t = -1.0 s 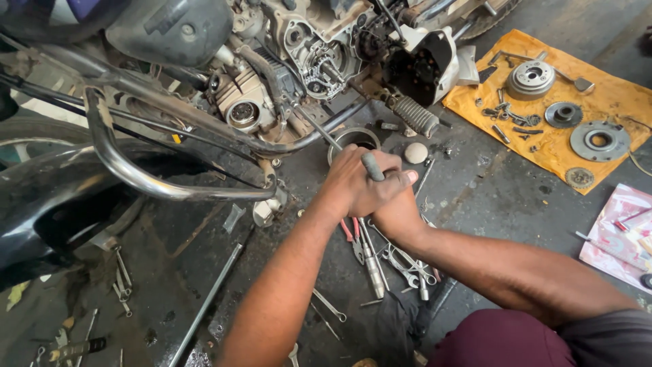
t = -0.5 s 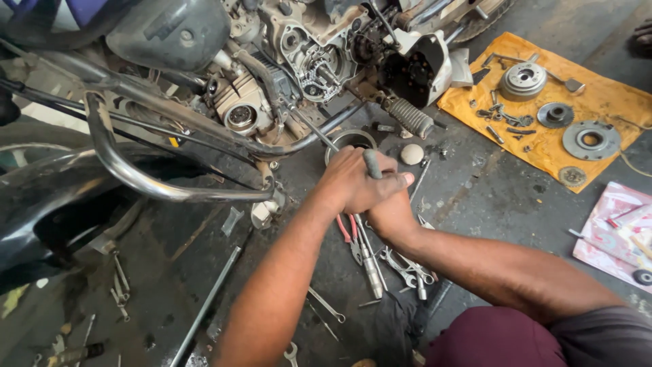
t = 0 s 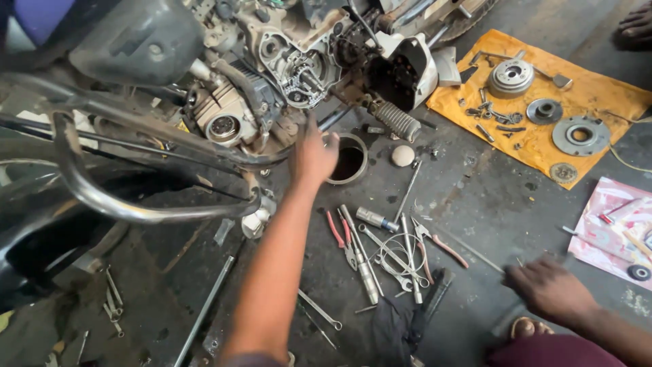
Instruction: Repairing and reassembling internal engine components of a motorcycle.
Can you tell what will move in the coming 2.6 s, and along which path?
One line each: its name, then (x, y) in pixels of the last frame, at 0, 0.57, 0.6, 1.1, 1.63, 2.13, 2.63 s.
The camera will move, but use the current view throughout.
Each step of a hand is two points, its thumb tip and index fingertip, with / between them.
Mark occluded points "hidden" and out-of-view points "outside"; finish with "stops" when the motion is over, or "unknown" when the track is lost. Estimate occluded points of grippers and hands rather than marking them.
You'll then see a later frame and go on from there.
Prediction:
long metal T-handle socket wrench: (483, 257) (525, 260) (525, 260) (525, 260) (525, 260) hidden hidden
left hand: (334, 135)/(310, 109) (305, 116)/(291, 93) (305, 114)/(291, 91) (356, 165)/(341, 151) (362, 347)/(366, 322) (374, 365)/(372, 326) (356, 350)/(349, 311)
right hand: (513, 289)/(513, 276) (338, 146)/(332, 129) (329, 134)/(324, 116) (308, 81)/(308, 65) (315, 96)/(306, 76) (313, 105)/(304, 89) unknown

